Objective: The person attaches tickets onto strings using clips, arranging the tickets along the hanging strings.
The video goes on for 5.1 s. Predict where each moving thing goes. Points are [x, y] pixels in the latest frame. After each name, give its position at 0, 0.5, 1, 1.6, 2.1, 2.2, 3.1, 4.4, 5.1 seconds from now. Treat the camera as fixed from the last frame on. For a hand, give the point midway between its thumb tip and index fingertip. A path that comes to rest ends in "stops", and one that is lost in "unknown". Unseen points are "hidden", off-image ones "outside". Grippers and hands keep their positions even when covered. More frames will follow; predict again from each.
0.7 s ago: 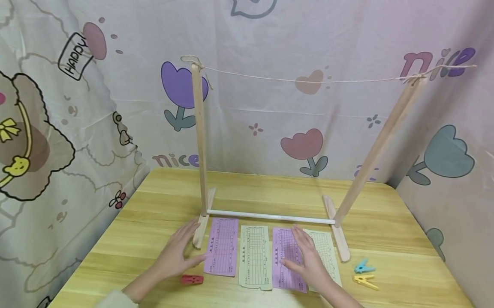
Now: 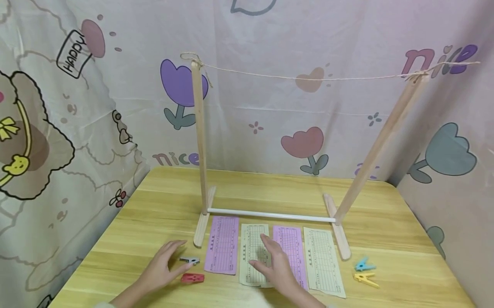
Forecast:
purple paper ticket: [222, 245] [222, 245] [222, 245] [218, 248] [218, 249] [218, 249] [219, 249] [232, 241] [237, 208]
gray clothespin: [191, 260] [191, 260] [191, 260] [191, 262] [191, 262] [191, 261] [191, 262] [187, 252] [190, 212]
left hand: [182, 256] [180, 265] [178, 265] [179, 267] [180, 266] [180, 266] [178, 267] [176, 252] [180, 211]
right hand: [251, 249] [230, 254] [226, 254] [223, 261] [225, 253] [225, 254] [225, 254] [240, 243] [246, 209]

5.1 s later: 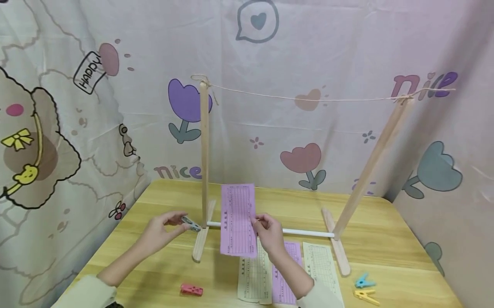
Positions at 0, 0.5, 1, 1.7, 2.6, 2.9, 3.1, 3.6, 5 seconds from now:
purple paper ticket: [239, 220] [237, 198] [235, 176] [233, 153] [230, 135] stops
gray clothespin: [191, 224] [193, 199] [195, 166] [203, 122] [218, 72] [220, 70] [226, 71] [228, 77] [226, 90]
left hand: [182, 223] [185, 198] [187, 163] [196, 118] [215, 65] [219, 63] [221, 63] [224, 66] [225, 78]
right hand: [246, 221] [245, 199] [245, 178] [243, 155] [239, 138] [239, 136] stops

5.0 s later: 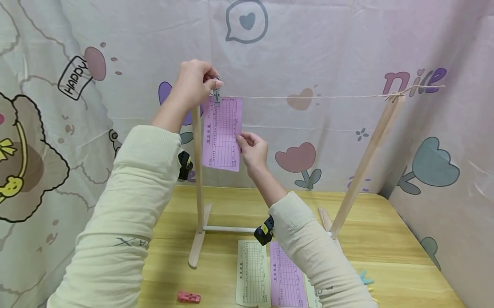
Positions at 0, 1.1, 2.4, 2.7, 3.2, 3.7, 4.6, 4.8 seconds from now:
left hand: [215, 80] [217, 78] [197, 131] [197, 151] [190, 183] [183, 215] [176, 270] [176, 280]
right hand: [232, 135] [229, 140] [253, 179] [255, 196] [259, 223] [264, 248] [263, 271] [262, 274]

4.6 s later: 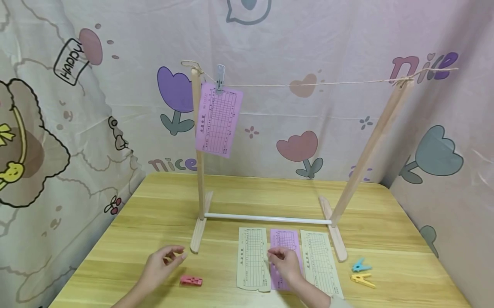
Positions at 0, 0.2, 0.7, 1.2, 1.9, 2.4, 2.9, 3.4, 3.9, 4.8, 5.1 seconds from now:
pale yellow paper ticket: [253, 259] [253, 259] [251, 259] [245, 259] [239, 257] [241, 257] [240, 257] [239, 256] [241, 258] [251, 244] [256, 240]
red clothespin: [191, 281] [191, 281] [191, 281] [191, 283] [195, 282] [194, 282] [194, 282] [194, 280] [192, 272] [190, 249] [191, 242]
left hand: [178, 255] [179, 265] [180, 272] [180, 278] [184, 279] [186, 280] [186, 284] [184, 282] [183, 273] [183, 248] [183, 240]
right hand: [263, 257] [262, 259] [260, 259] [251, 258] [245, 253] [246, 254] [246, 257] [247, 256] [246, 253] [258, 241] [263, 237]

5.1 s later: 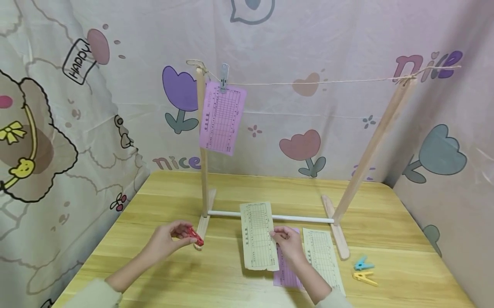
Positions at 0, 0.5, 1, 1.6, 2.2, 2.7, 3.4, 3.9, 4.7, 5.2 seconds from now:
pale yellow paper ticket: [259, 237] [262, 226] [264, 213] [263, 203] [262, 185] [264, 172] [265, 150] [264, 143] [265, 134] [262, 133]
red clothespin: [195, 237] [200, 216] [202, 203] [210, 177] [221, 147] [233, 127] [249, 85] [258, 67] [263, 70] [262, 76]
left hand: [187, 236] [192, 216] [194, 202] [202, 175] [213, 144] [226, 123] [246, 76] [254, 55] [262, 63] [261, 68]
right hand: [266, 234] [271, 225] [275, 212] [273, 202] [274, 183] [276, 170] [276, 149] [274, 142] [276, 133] [274, 132]

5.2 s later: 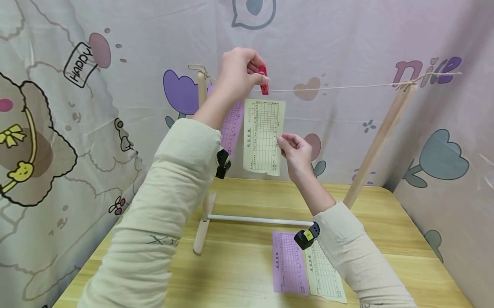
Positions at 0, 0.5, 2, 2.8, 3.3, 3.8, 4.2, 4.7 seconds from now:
red clothespin: [264, 80] [263, 82] [266, 92] stops
left hand: [263, 73] [262, 73] [268, 82] [262, 72] [264, 78] [254, 95] [250, 120] [251, 154]
right hand: [275, 136] [275, 137] [275, 134] [288, 142] [303, 142] [312, 153] [319, 169] [325, 193]

